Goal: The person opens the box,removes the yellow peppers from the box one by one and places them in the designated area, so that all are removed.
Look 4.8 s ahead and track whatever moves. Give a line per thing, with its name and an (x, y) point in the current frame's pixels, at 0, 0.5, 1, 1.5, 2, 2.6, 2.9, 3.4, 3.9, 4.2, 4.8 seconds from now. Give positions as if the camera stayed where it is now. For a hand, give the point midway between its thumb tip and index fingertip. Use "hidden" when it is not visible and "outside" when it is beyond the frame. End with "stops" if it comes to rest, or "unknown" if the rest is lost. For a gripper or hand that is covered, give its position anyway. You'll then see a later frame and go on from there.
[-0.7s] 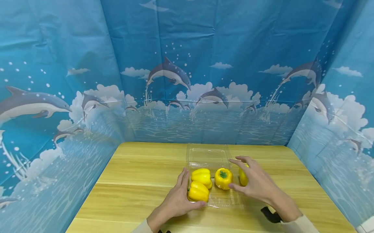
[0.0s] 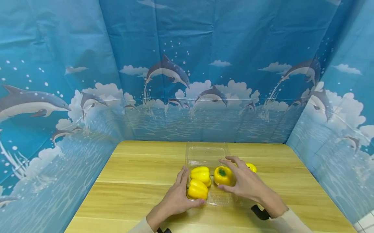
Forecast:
yellow bell pepper: (223, 176) (223, 176) (223, 176) (222, 178) (222, 178) (223, 177) (223, 176) (224, 174) (227, 173) (230, 171) (235, 168)
right hand: (224, 173) (221, 174) (221, 175) (222, 177) (223, 178) (224, 177) (224, 175) (225, 173) (229, 171) (231, 171) (237, 167)

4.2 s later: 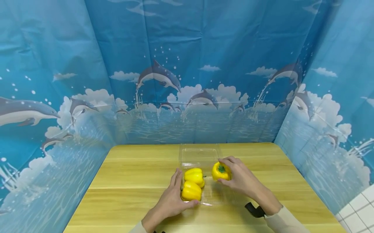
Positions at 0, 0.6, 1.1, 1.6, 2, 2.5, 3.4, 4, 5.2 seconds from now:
yellow bell pepper: (221, 172) (227, 168) (231, 167) (235, 165) (238, 164) (242, 162) (251, 160) (255, 161) (259, 166)
right hand: (223, 170) (229, 166) (234, 165) (239, 164) (242, 163) (246, 162) (255, 159) (259, 159) (263, 164)

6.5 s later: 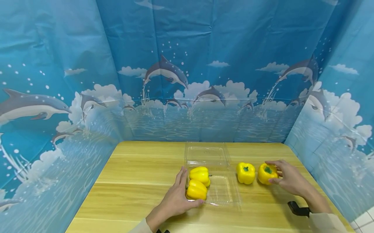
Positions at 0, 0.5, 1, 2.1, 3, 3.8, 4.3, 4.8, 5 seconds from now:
right hand: (273, 171) (272, 172) (270, 172) (270, 174) (269, 171) (268, 170) (266, 168) (262, 168) (260, 169)

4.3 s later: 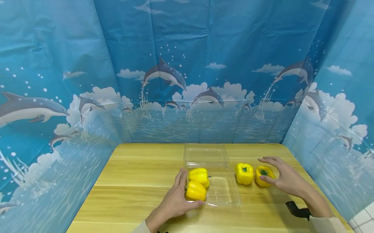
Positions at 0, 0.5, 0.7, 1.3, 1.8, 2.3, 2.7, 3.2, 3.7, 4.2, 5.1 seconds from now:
right hand: (264, 168) (260, 169) (258, 169) (249, 171) (238, 170) (224, 171) (219, 171) (214, 173) (210, 174) stops

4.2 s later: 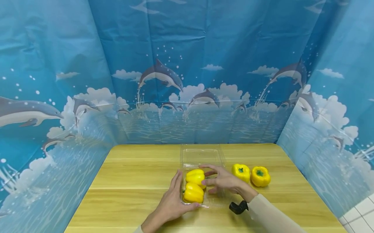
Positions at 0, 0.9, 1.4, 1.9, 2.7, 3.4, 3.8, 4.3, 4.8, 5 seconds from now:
yellow bell pepper: (196, 177) (196, 177) (196, 177) (196, 177) (197, 176) (198, 175) (199, 175) (200, 175) (203, 174) (205, 175)
right hand: (206, 175) (205, 175) (205, 176) (205, 175) (205, 174) (207, 172) (208, 173) (210, 175) (213, 175) (214, 175)

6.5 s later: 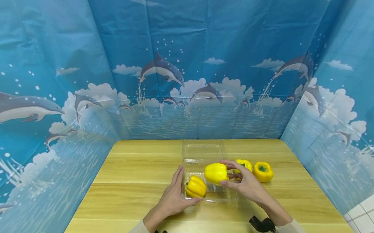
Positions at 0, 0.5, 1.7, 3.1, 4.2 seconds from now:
yellow bell pepper: (216, 173) (219, 174) (228, 175) (239, 175) (247, 177)
right hand: (225, 171) (227, 171) (238, 172) (246, 171) (252, 172)

